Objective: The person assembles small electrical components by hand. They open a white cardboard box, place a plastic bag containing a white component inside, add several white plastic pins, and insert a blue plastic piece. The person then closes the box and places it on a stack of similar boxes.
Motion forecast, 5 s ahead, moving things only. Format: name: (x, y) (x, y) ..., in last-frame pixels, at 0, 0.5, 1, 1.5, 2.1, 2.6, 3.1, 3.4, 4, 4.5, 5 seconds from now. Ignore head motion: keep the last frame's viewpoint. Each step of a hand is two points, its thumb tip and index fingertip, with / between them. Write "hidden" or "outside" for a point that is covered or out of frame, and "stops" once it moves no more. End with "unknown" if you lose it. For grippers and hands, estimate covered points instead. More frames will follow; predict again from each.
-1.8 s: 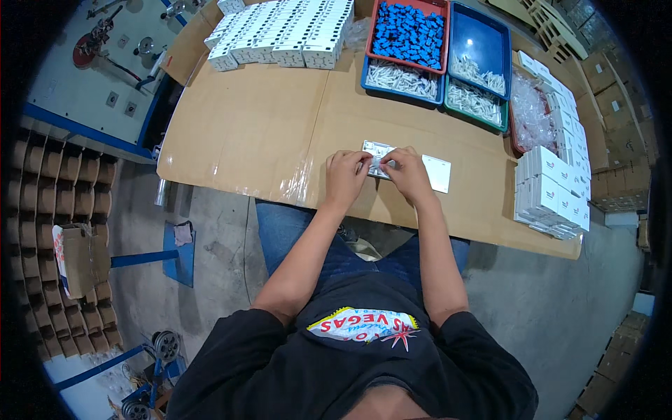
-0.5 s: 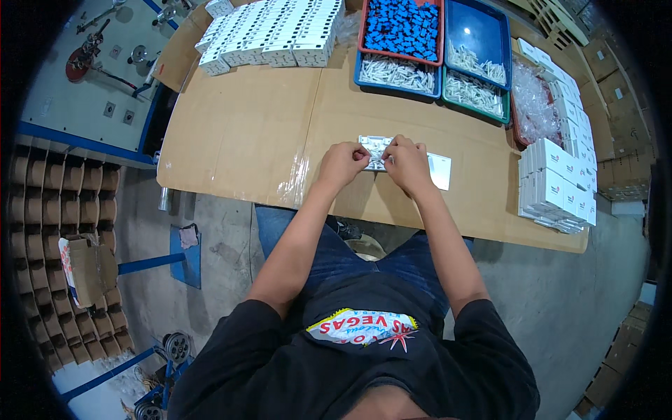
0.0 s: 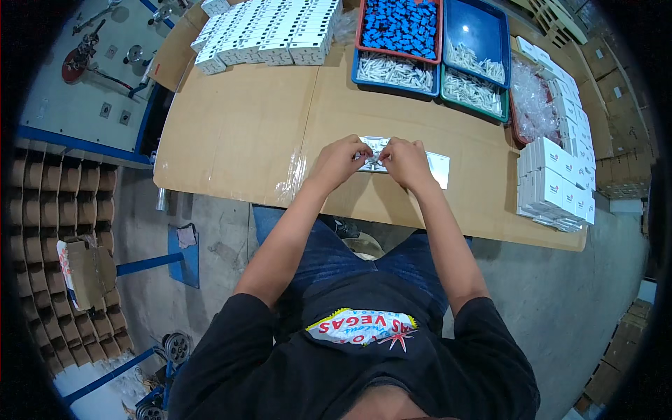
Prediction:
small blue plastic piece: hidden hidden hidden hidden hidden (399, 48) (399, 110) (391, 134) (382, 138) (369, 145) (368, 144)
left hand: (365, 160)/(367, 154) (371, 174)/(371, 162) (377, 180)/(355, 139) (382, 182)/(359, 142) stops
right hand: (389, 160)/(384, 162) (387, 163)/(384, 157) (393, 147)/(393, 142) (425, 13)/(424, 9) outside (408, 46)/(392, 39) (406, 114)/(396, 102) (401, 130)/(386, 127) (381, 144)/(383, 132) (371, 152)/(371, 138) (370, 151)/(371, 140)

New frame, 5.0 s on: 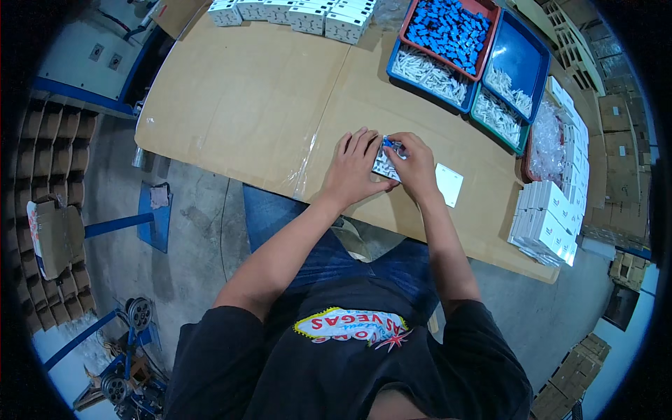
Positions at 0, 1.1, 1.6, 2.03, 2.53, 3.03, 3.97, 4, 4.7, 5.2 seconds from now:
white square plastic box base: (388, 161) (387, 156) (393, 160) (389, 158) (396, 170) (403, 191) (405, 200) (405, 200) (401, 198) (401, 194)
white square lid with logo: (448, 185) (448, 185) (448, 185) (449, 187) (468, 205) (470, 218) (426, 222) (425, 222) (421, 217) (420, 214)
small blue plastic piece: (386, 143) (384, 142) (384, 142) (376, 138) (406, 149) (420, 182) hidden hidden hidden hidden
small clear plastic bag with parts: hidden hidden (393, 162) (388, 158) (393, 167) (401, 190) hidden hidden hidden hidden
left hand: (393, 183)/(379, 136) (386, 178)/(378, 136) (393, 182)/(378, 135) (390, 176)/(375, 135) (364, 162)/(405, 146) (384, 163)/(415, 161) (398, 175)/(420, 186) (398, 175)/(420, 186) (393, 174)/(417, 182) (393, 173)/(416, 180)
right hand: (387, 151)/(390, 140) (383, 161)/(386, 143) (448, 189)/(464, 187) (444, 187)/(455, 181) (485, 193)/(470, 172) (470, 200)/(465, 168) (391, 220)/(412, 183) unknown

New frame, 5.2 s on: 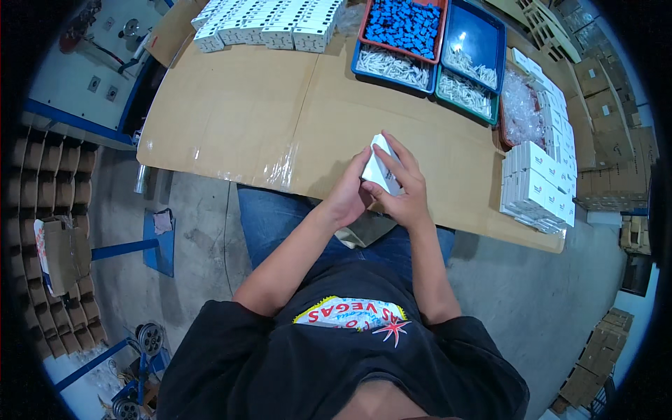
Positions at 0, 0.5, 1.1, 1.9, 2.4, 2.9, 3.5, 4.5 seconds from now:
white square plastic box base: (374, 167) (372, 179) (372, 172) (371, 170) (367, 172) (367, 175) (361, 178) (360, 174)
white square lid with logo: (382, 167) (375, 170) (395, 135) (366, 146) (363, 152) (363, 161) (369, 171) (370, 173)
left hand: (364, 151)/(389, 157) (342, 141)/(386, 155) (344, 146)/(389, 157) (344, 144)/(386, 150) (343, 144)/(380, 149) (347, 148)/(380, 154) stops
right hand: (364, 187)/(376, 148) (377, 200)/(376, 155) (399, 139)/(379, 122) (372, 149)/(356, 142) (368, 153)/(352, 146) (367, 160)/(353, 153) (368, 187)/(355, 155) (366, 198)/(358, 157)

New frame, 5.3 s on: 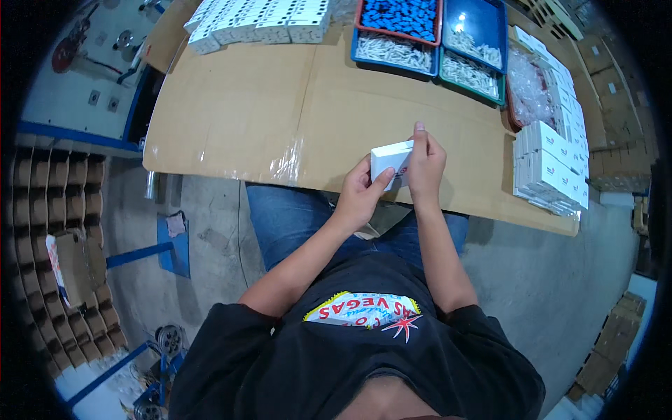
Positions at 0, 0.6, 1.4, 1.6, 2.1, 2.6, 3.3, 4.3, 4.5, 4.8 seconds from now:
white square plastic box base: (391, 160) (393, 162) (367, 142) (387, 139) (374, 162) (379, 147) (378, 158) stops
white square lid with logo: (393, 168) (396, 169) (368, 141) (383, 147) (376, 174) (374, 157) (376, 170) stops
left hand: (392, 169)/(393, 155) (394, 171)/(395, 157) (357, 148)/(366, 140) (370, 153)/(367, 138) (378, 165)/(376, 149) (357, 150)/(354, 123) (364, 164)/(361, 147) (368, 162)/(364, 141) (363, 161)/(362, 144) (364, 153)/(365, 142)
right hand: (419, 124)/(411, 152) (429, 121)/(412, 151) (398, 148)/(396, 140) (398, 156)/(404, 138) (386, 172)/(390, 153) (391, 166)/(395, 141) (386, 174)/(388, 151) (386, 171)/(389, 148) (384, 175)/(387, 149) (387, 166)/(388, 150)

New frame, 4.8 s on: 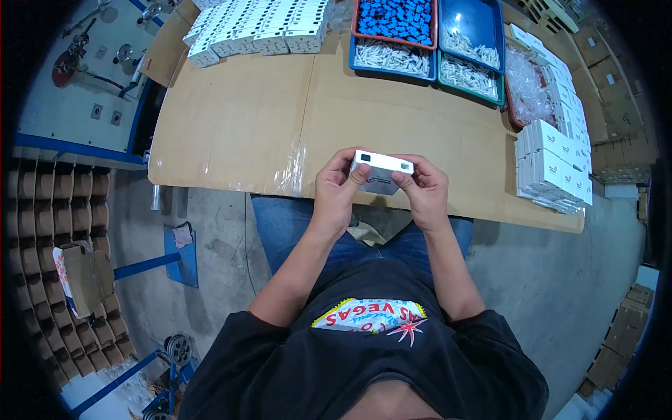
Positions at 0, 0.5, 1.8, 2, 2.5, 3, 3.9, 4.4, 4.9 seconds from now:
white square plastic box base: (381, 168) (366, 155) (292, 8) outside outside outside (208, 2) stops
white square lid with logo: (379, 178) (368, 161) hidden hidden hidden hidden hidden hidden hidden
left hand: (366, 163)/(366, 151) (344, 152)/(360, 145) (367, 128)/(374, 134) (366, 125)/(374, 129) (377, 130)/(383, 133) (376, 130)/(381, 131) (372, 123)/(381, 132) (366, 123)/(377, 129) (357, 131)/(358, 128)
right hand: (390, 174)/(390, 158) (377, 172)/(392, 150) (295, 10)/(299, 2) outside outside outside outside (378, 83)/(390, 100) (429, 149)/(430, 165)

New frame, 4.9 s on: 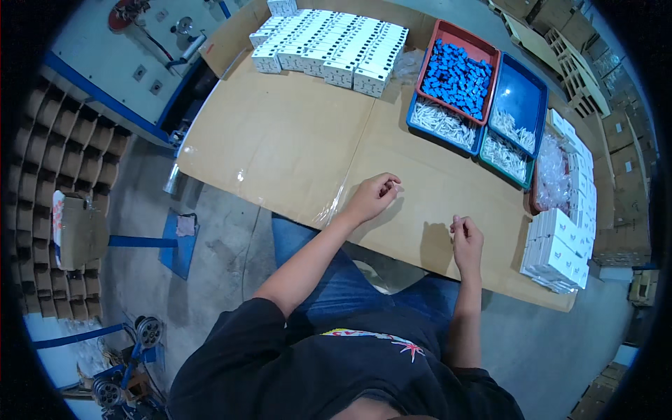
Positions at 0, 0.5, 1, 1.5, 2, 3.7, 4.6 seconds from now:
white square box with logo: hidden hidden hidden (581, 277) (581, 283) (460, 236) (452, 231)
left hand: (398, 186)/(398, 182) (404, 225)/(404, 225) (392, 211)/(393, 214) (389, 206)/(391, 210) (385, 198)/(388, 204) (460, 243)/(461, 195) (450, 232)/(449, 194)
right hand: (456, 218)/(453, 232) (435, 229)/(429, 225) (499, 225)/(498, 217) (580, 273)/(583, 283) (584, 288)/(580, 290) (480, 221)/(479, 208) (456, 244)/(468, 204)

